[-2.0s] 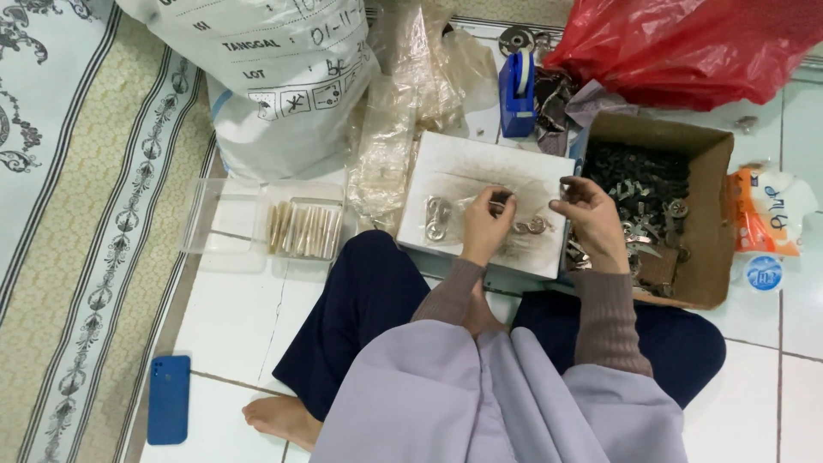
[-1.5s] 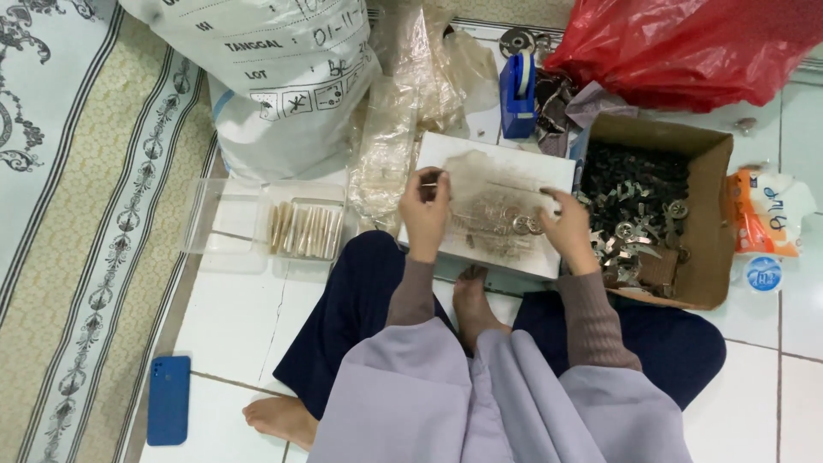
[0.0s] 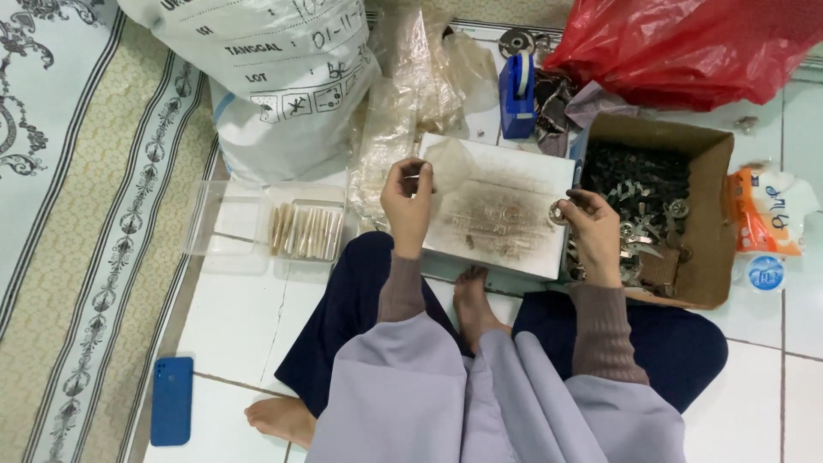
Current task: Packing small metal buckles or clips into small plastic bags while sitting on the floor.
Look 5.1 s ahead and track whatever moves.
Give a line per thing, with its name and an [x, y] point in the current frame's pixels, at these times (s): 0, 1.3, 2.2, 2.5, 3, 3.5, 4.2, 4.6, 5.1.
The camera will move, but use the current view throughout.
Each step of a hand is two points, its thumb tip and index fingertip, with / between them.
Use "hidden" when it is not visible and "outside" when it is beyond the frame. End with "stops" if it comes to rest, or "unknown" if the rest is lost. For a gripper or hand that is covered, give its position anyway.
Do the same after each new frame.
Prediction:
clear plastic bag with metal parts: [446, 174] [482, 193] [502, 202] [518, 207] [542, 173] [514, 154] [525, 171] [511, 191] [514, 185]
left hand: [427, 165]/[424, 163] [457, 170]/[453, 166] [477, 178]/[476, 174] [504, 188]/[501, 180] [495, 213]/[498, 214] [464, 179]/[478, 176] [518, 224]/[506, 181] [513, 224]/[514, 209] [512, 221]/[518, 216]
right hand: [558, 204]/[569, 190] [510, 220]/[511, 205] [562, 191]/[574, 160] [509, 217]/[517, 173] [561, 179]/[534, 199] [540, 195]/[537, 160] [535, 192]/[531, 184] [535, 179]/[528, 183] [538, 197]/[539, 194]

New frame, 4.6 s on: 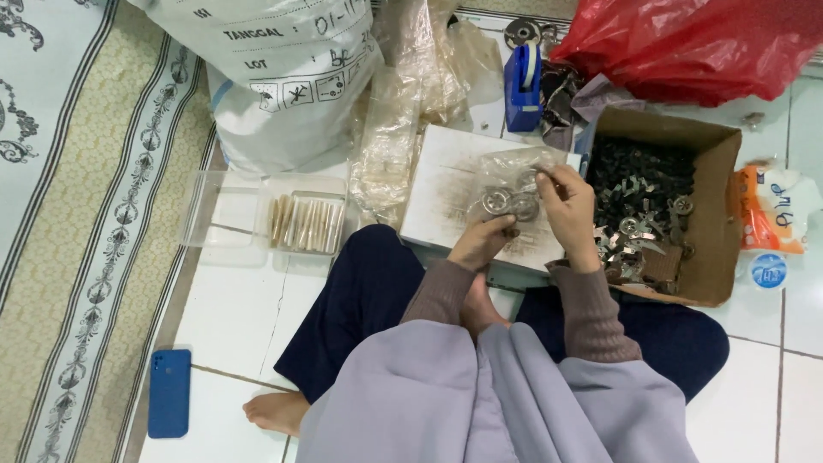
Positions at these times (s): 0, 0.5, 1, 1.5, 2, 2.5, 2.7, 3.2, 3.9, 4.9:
clear plastic bag with metal parts: [514, 186] [518, 181] [536, 183] [511, 165] [532, 189] [518, 216] [518, 216] [514, 220] [510, 225] [506, 237]
left hand: [515, 220]/[516, 205] [513, 217]/[520, 212] [506, 204]/[500, 178] [487, 195]/[489, 192] [500, 192]/[502, 187] [498, 192]/[496, 184] [493, 192]/[494, 185] [492, 210]/[500, 197] [487, 225]/[481, 220] [476, 244]/[482, 235]
right hand: [540, 176]/[533, 179] [542, 193]/[543, 191] [544, 195]/[549, 193] [538, 211]/[546, 211] [536, 221]/[544, 191] [553, 194]/[542, 195] [551, 197]/[544, 195] [547, 197]/[539, 197] [537, 218]/[530, 212] [536, 225]/[531, 222]

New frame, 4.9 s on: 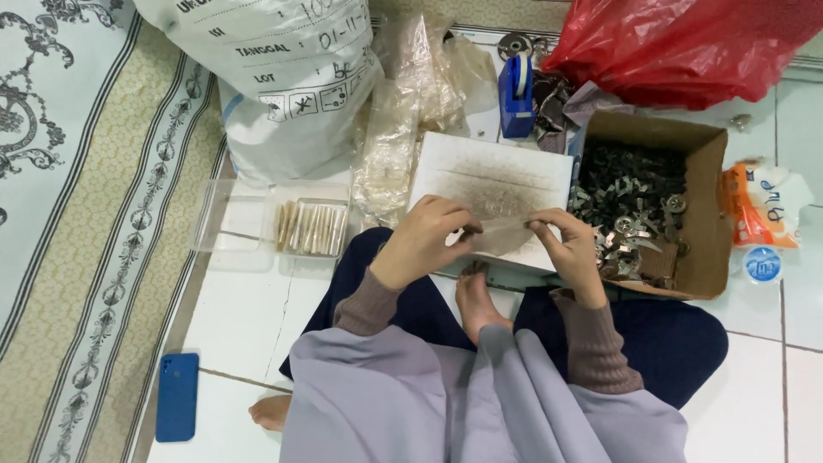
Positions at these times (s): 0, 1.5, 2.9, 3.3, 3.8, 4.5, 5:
clear plastic bag with metal parts: [502, 233] [497, 204] [496, 213] [496, 215] [495, 214] [495, 206] [487, 205]
left hand: [473, 239]/[478, 230] [479, 172]/[468, 144] [476, 191]/[480, 176] [466, 190]/[473, 184] [475, 193]/[479, 179] [473, 207]/[475, 207] [443, 190]/[436, 174]
right hand: [532, 222]/[527, 219] [538, 175]/[523, 175] [519, 185]/[512, 177] [521, 188]/[513, 184] [512, 191]/[514, 172] [514, 176]/[517, 168] [524, 191]/[541, 191]

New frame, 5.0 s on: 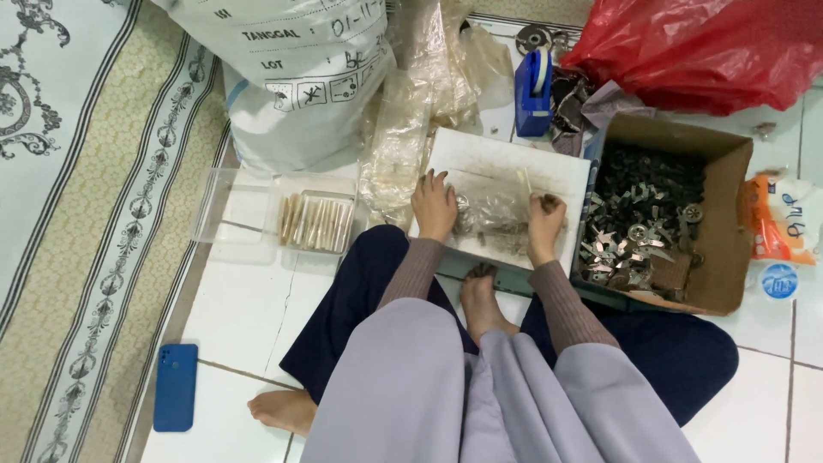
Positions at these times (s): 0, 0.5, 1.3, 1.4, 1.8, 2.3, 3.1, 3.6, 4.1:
clear plastic bag with metal parts: [495, 206] [519, 201] [509, 203] [524, 201] [514, 199] [516, 204] [521, 197] [505, 211] [509, 215]
left hand: [451, 189]/[445, 172] [478, 218]/[473, 194] [479, 212]/[470, 185] [478, 213]/[474, 188] [479, 215]/[472, 189] [482, 216]/[478, 188] [518, 231]/[478, 200] [498, 189]/[501, 171] [484, 185]/[493, 186]
right hand: [534, 194]/[551, 194] [472, 209]/[471, 185] [510, 190]/[516, 165] [477, 211]/[475, 187] [491, 205]/[491, 182] [552, 185]/[576, 172] [546, 167]/[547, 157] [522, 180]/[520, 164] [545, 196]/[534, 190]

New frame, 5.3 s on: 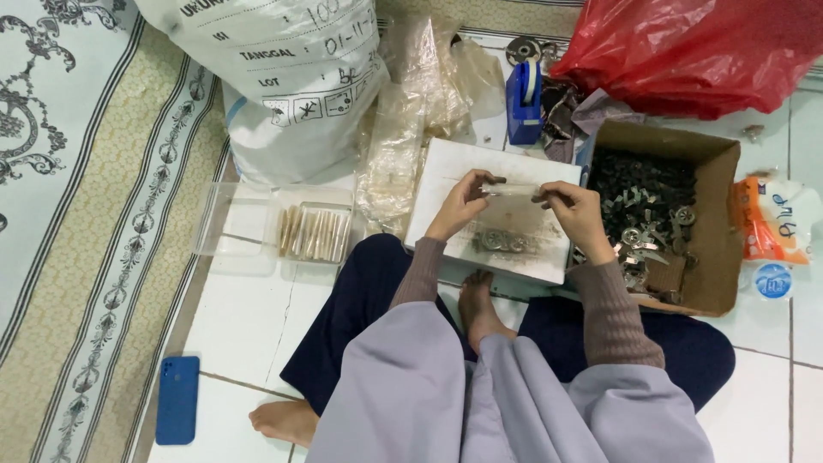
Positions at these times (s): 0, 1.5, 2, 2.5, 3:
left hand: [488, 201]/[496, 179] [489, 197]/[495, 192] [498, 199]/[500, 177] [498, 209]/[501, 200] [498, 200]/[499, 189]
right hand: [548, 193]/[537, 192] [544, 199]/[534, 198] [536, 205]/[540, 185] [537, 213]/[530, 208] [534, 210]/[531, 201]

